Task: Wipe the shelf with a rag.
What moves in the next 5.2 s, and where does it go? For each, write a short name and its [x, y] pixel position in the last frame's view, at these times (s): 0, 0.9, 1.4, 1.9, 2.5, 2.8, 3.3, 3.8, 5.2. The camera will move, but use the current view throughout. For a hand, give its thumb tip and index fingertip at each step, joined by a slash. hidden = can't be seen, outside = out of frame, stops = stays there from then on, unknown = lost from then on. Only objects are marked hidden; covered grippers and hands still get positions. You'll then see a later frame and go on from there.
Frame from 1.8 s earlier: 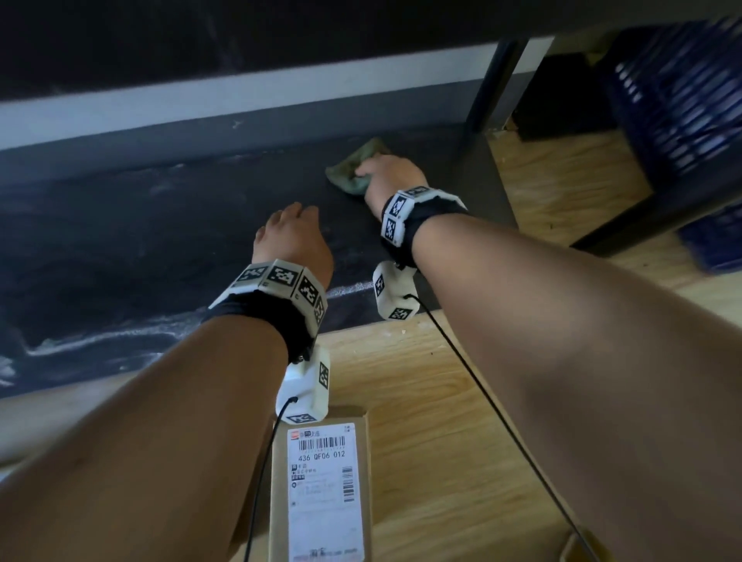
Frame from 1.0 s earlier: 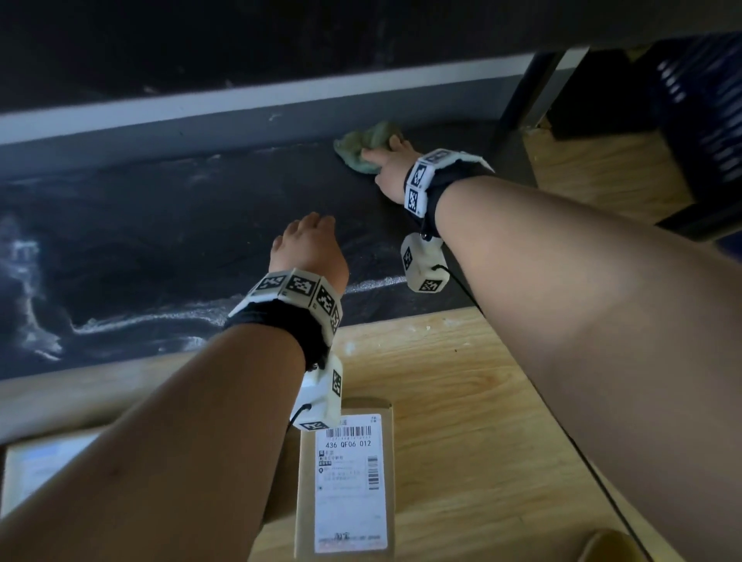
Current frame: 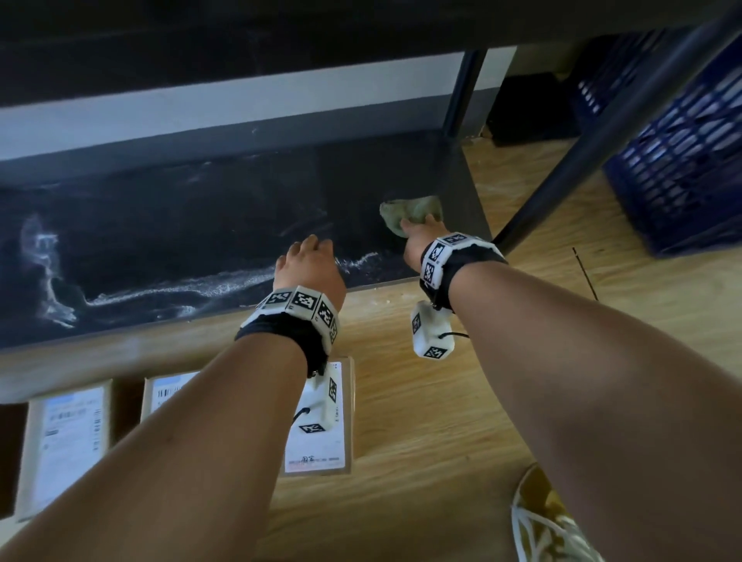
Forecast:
green rag: [408, 213] [385, 238] [412, 231] [334, 246] [384, 190] [398, 184] [304, 224] [294, 198] hidden
left hand: [327, 270]/[325, 234] [297, 278]/[301, 244] [272, 297]/[277, 260] [234, 302]/[246, 267] [273, 271]/[277, 236] [284, 259]/[282, 224] [247, 263]/[247, 238] [234, 261]/[241, 240] [190, 249]/[194, 212]
right hand: [413, 248]/[406, 221] [393, 263]/[402, 256] [422, 253]/[425, 242] [336, 275]/[347, 252] [394, 217]/[396, 197] [403, 212]/[413, 195] [321, 234]/[309, 231] [309, 218]/[306, 207] unknown

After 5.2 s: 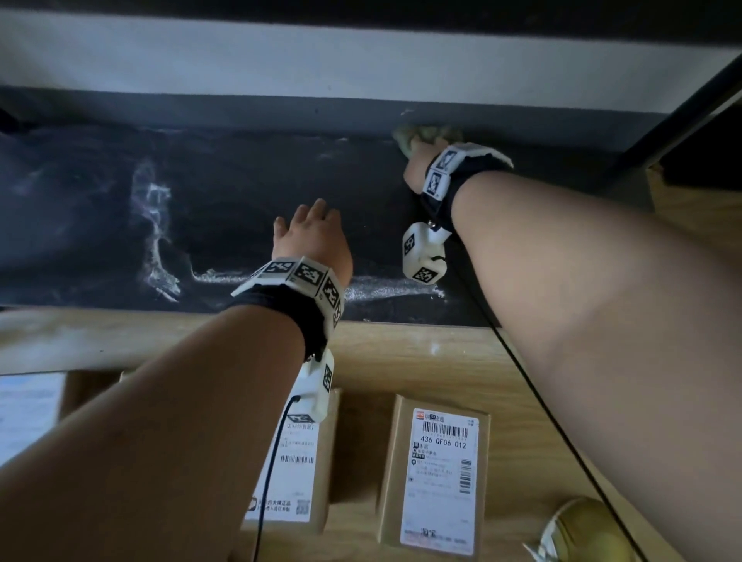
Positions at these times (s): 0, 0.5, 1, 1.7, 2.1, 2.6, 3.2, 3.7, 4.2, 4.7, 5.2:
green rag: hidden [378, 184] [365, 136] [363, 259] [448, 231] [398, 278] [424, 270] [307, 271] [363, 262] [363, 248] [265, 268]
left hand: [326, 242]/[334, 198] [323, 254]/[333, 211] [306, 253]/[314, 209] [307, 286]/[312, 245] [313, 291]/[323, 250] [319, 314]/[328, 271] [279, 305]/[290, 266] [188, 299]/[220, 259] [185, 304]/[212, 260] [177, 292]/[199, 247] [159, 304]/[192, 260]

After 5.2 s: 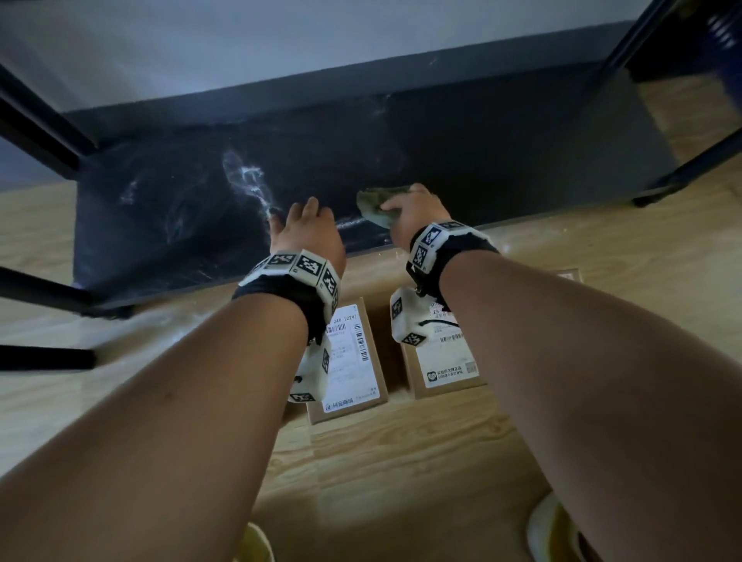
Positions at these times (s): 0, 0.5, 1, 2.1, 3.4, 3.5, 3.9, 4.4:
green rag: [377, 204] [402, 200] [431, 154] [340, 164] [329, 137] [358, 108] [344, 96] [302, 155]
left hand: [320, 242]/[325, 207] [310, 246]/[315, 208] [302, 236]/[306, 206] [298, 214]/[291, 183] [288, 206]/[284, 170] [290, 206]/[286, 170] [284, 198]/[282, 162] [286, 208]/[272, 181]
right hand: [397, 227]/[381, 206] [401, 231]/[402, 202] [430, 177]/[442, 162] [357, 171]/[359, 168] [346, 125]/[355, 130] [373, 102]/[383, 103] [345, 115]/[348, 96] [303, 158]/[319, 143]

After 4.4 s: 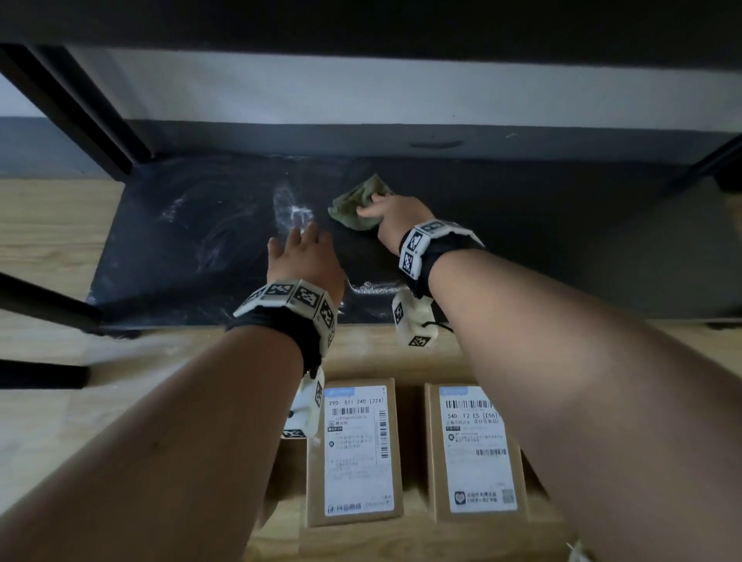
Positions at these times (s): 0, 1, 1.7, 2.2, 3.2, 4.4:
green rag: [357, 204] [365, 275] [319, 268] [350, 228] [302, 192] [293, 154]
left hand: [331, 262]/[322, 229] [288, 295]/[289, 253] [222, 316]/[227, 281] [227, 305]/[217, 267] [222, 268]/[227, 234] [198, 261]/[201, 221]
right hand: [359, 209]/[377, 195] [389, 289]/[371, 274] [322, 293]/[339, 281] [353, 257]/[372, 238] [296, 183]/[319, 197] [295, 171]/[300, 150]

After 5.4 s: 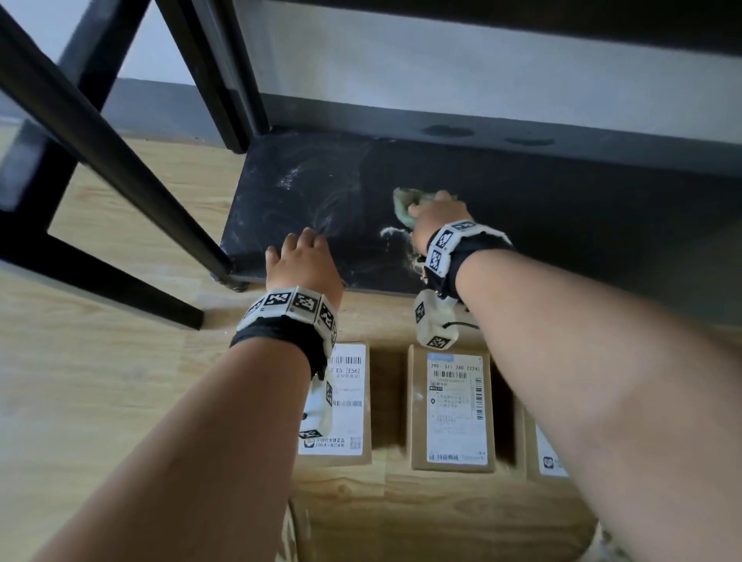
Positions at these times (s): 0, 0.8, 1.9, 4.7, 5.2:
green rag: [409, 204] [411, 239] [349, 248] [297, 149] [349, 136]
left hand: [319, 264]/[318, 222] [324, 282]/[328, 243] [275, 289]/[279, 259] [266, 248]/[265, 204] unknown
right hand: [421, 225]/[416, 212] [418, 263]/[420, 258] [343, 240]/[355, 267] [307, 152]/[316, 140] [350, 155]/[352, 143]

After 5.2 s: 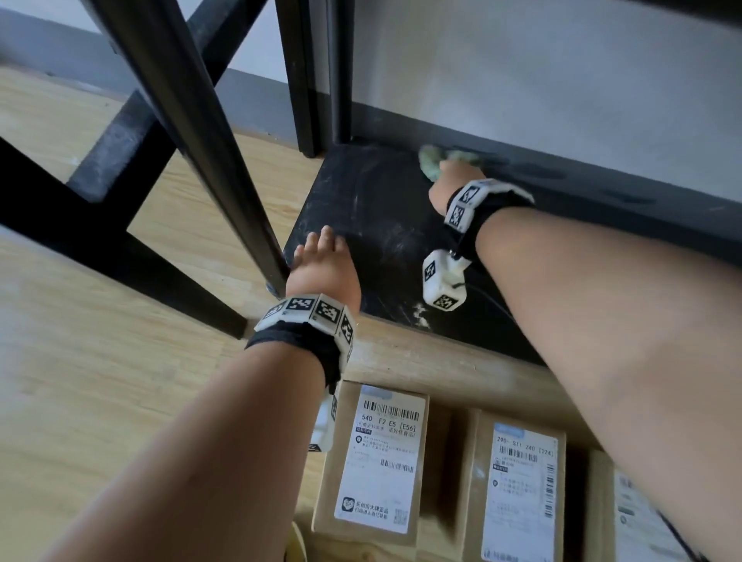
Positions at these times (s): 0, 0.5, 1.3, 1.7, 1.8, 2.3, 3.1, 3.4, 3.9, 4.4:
green rag: [438, 161] [358, 150] [382, 145] [325, 157] [317, 168] [352, 262] [363, 275] [423, 257] [388, 289] [412, 289]
right hand: [436, 181]/[438, 168] [364, 173]/[355, 152] [384, 171]/[388, 148] [342, 154]/[337, 173] [331, 185]/[312, 183] [366, 263]/[360, 263] [374, 288]/[381, 268] [452, 269]/[423, 250] [390, 299]/[404, 279] [425, 318]/[425, 320]

